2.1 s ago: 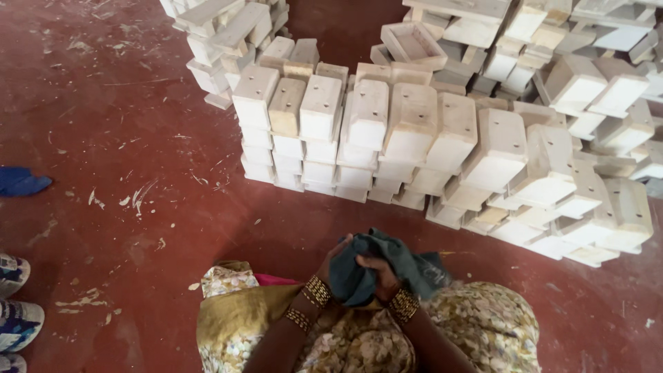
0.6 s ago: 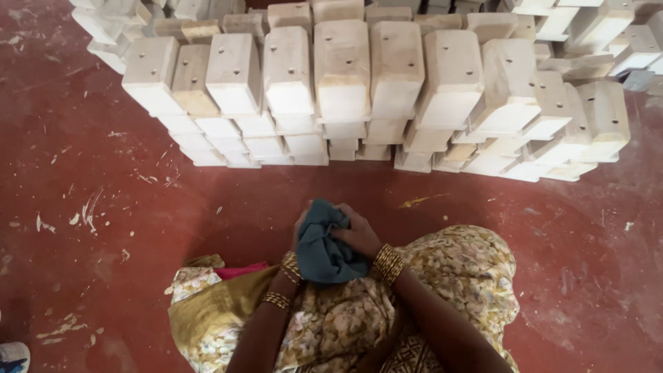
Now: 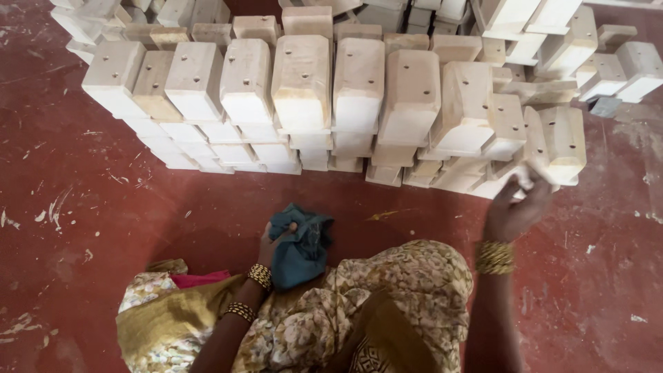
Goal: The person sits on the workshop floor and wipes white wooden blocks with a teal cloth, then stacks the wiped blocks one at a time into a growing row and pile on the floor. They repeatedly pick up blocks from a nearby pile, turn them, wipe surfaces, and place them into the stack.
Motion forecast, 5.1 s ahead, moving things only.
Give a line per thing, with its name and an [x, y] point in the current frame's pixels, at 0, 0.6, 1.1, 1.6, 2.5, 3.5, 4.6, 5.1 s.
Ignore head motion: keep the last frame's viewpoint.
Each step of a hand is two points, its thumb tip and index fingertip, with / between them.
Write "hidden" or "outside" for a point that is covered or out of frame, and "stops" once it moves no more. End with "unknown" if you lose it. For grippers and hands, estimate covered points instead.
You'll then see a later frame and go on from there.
teal cloth: [298, 247] [304, 245] [306, 241] [351, 214] [374, 183] [323, 227] [272, 190] [266, 189]
left hand: [293, 224]/[288, 215] [302, 226]/[298, 216] [299, 215]/[287, 204] [320, 225]/[317, 213] [392, 187]/[381, 177] [301, 216]/[305, 203] [237, 188]/[248, 178] [231, 194]/[262, 184]
right hand: [513, 179]/[520, 171] [511, 165]/[532, 141] [393, 201]/[421, 173] [364, 204]/[377, 177] [383, 173]/[408, 164] [332, 219]/[332, 196] [281, 88]/[266, 55] [253, 230]/[236, 195]

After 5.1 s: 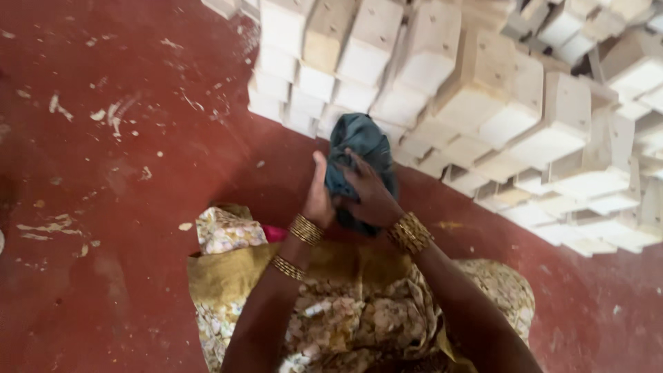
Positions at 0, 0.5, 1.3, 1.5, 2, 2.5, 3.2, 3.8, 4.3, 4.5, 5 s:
teal cloth: [360, 166] [388, 187] [353, 215] [332, 187] [254, 148] [358, 174] [546, 267] [508, 349] [539, 274] [548, 267] outside
left hand: [323, 159]/[349, 158] [316, 165]/[315, 162] [217, 156]/[232, 146] [222, 152]/[235, 142] [282, 140]/[296, 139] [269, 143]/[284, 144] [290, 162]/[291, 169] [309, 183]/[309, 184] [306, 187]/[306, 187] [304, 188]/[304, 189] [313, 190]/[311, 191]
right hand: [338, 202]/[335, 162] [391, 209]/[372, 179] [350, 273]/[335, 252] [320, 242]/[307, 222] [225, 184]/[218, 168] [342, 204]/[338, 167] [519, 276]/[539, 258] outside/[469, 365] [517, 281]/[530, 255] [520, 280]/[535, 253] outside/[515, 349]

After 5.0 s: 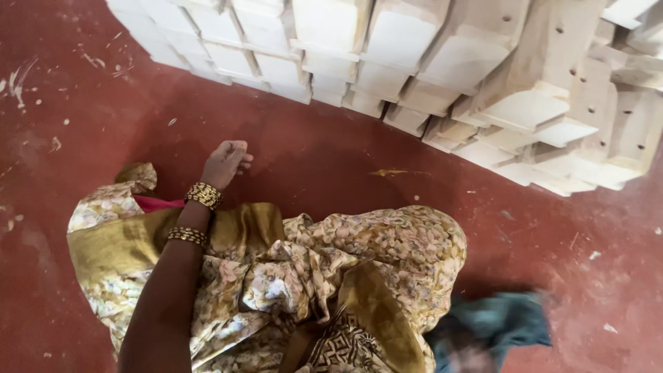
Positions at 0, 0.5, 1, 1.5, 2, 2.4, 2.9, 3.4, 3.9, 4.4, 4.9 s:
teal cloth: [492, 326] [591, 286] [323, 157] [324, 148] [277, 133] [276, 139] [322, 150] [316, 149] [286, 154] [268, 148] [294, 152]
left hand: [242, 145]/[246, 146] [258, 141]/[260, 140] [288, 160]/[284, 131] [296, 151]/[290, 131] [232, 123]/[229, 111] [204, 132]/[199, 116] [258, 150]/[246, 130] [281, 150]/[261, 125] [292, 156]/[294, 152] [275, 157]/[249, 139] [211, 138]/[245, 131]
right hand: [461, 325]/[477, 297] [569, 251]/[580, 252] [353, 156]/[356, 135] [355, 132]/[345, 107] [365, 149]/[352, 141] [353, 133]/[363, 103] [429, 162]/[445, 151] [388, 150]/[407, 145] [281, 208]/[276, 202] [305, 175]/[323, 141] [353, 146]/[361, 146]

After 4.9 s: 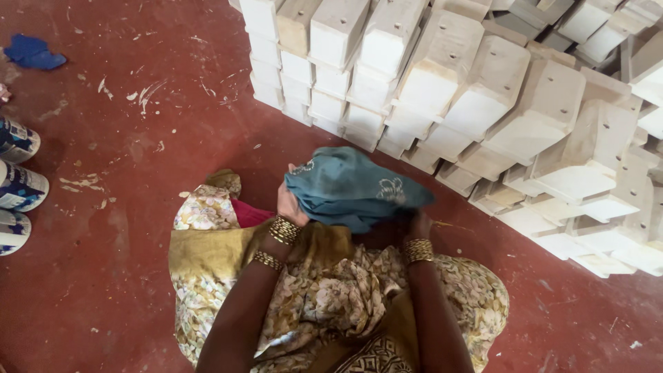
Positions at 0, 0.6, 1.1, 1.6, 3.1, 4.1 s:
teal cloth: [352, 190] [365, 210] [411, 208] [406, 223] [375, 211] [346, 183]
left hand: [290, 164]/[318, 163] [347, 197]/[375, 208] [321, 155]/[324, 159] [379, 182]/[401, 190] [346, 186]/[358, 193] [302, 149]/[305, 143]
right hand: [403, 195]/[408, 197] [404, 212]/[400, 186] [467, 195]/[451, 181] [445, 203]/[428, 198] [386, 222]/[397, 201] [337, 198]/[331, 180]

